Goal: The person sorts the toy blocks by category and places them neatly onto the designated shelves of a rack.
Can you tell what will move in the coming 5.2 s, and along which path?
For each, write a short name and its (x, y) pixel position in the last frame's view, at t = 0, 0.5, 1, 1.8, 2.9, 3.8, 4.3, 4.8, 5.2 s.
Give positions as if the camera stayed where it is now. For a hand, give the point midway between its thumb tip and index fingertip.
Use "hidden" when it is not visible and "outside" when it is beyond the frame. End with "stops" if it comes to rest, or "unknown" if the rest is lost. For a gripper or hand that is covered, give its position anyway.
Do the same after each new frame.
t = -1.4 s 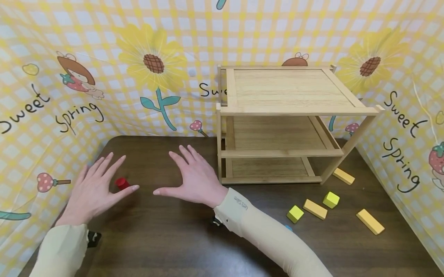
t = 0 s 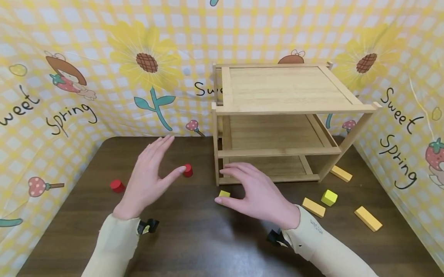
left hand: (173, 154) (192, 143) (208, 135) (211, 124) stops
right hand: (211, 184) (219, 186) (227, 186) (243, 184) (295, 173) (304, 201) (306, 209) stops

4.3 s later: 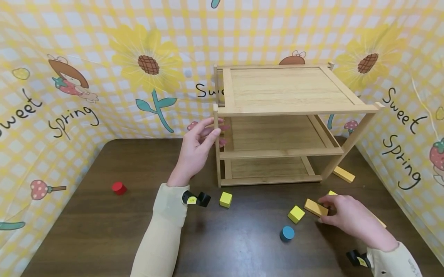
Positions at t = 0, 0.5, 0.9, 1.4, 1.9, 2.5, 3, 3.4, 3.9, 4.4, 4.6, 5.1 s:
yellow rectangular wooden block: (316, 209) (317, 208) (316, 208) (315, 197) (310, 185) (304, 177) (302, 173) (300, 168) (295, 161) (292, 148) (292, 143) (292, 131)
right hand: (308, 210) (309, 213) (309, 210) (309, 197) (305, 186) (299, 178) (297, 174) (296, 169) (292, 161) (290, 151) (289, 145) (290, 133)

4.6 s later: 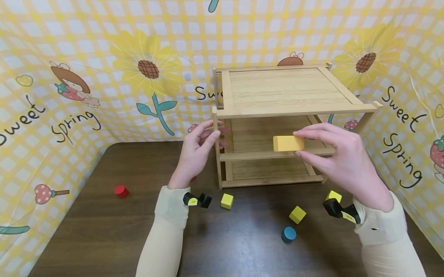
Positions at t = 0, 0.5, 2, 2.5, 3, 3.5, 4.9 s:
yellow rectangular wooden block: (289, 143) (288, 131) (270, 91) (261, 90) (255, 97) (255, 101) (256, 101)
right hand: (288, 145) (288, 134) (269, 93) (259, 91) (253, 99) (253, 102) (290, 118)

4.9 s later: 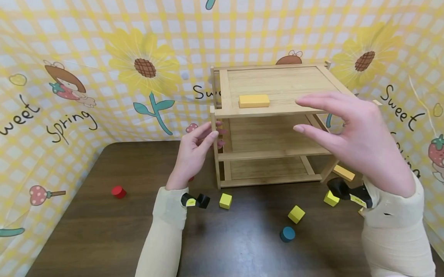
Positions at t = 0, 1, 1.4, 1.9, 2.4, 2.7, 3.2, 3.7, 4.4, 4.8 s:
right hand: (289, 117) (345, 128) (360, 132) (365, 135) (356, 146) (348, 153) (341, 164) (340, 172) stops

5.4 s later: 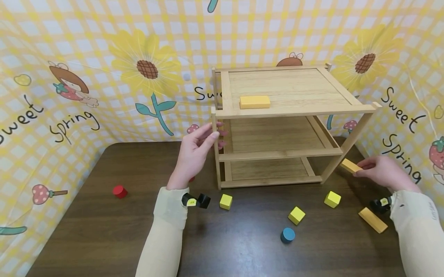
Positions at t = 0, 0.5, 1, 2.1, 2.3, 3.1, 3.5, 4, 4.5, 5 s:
yellow rectangular wooden block: (352, 167) (356, 164) (359, 158) (381, 144) (379, 142) (360, 136) (348, 130) (335, 122) (322, 111) (315, 100)
right hand: (346, 169) (349, 166) (351, 162) (375, 147) (372, 145) (357, 139) (347, 136) (334, 128) (321, 115) (313, 103)

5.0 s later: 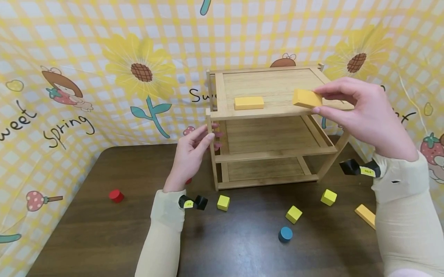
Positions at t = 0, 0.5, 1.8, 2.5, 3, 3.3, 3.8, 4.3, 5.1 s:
yellow rectangular wooden block: (307, 99) (298, 93) (287, 100) stops
right hand: (306, 103) (296, 97) (285, 101) (293, 93) (316, 94) (330, 107) (341, 127) (342, 143) (345, 163)

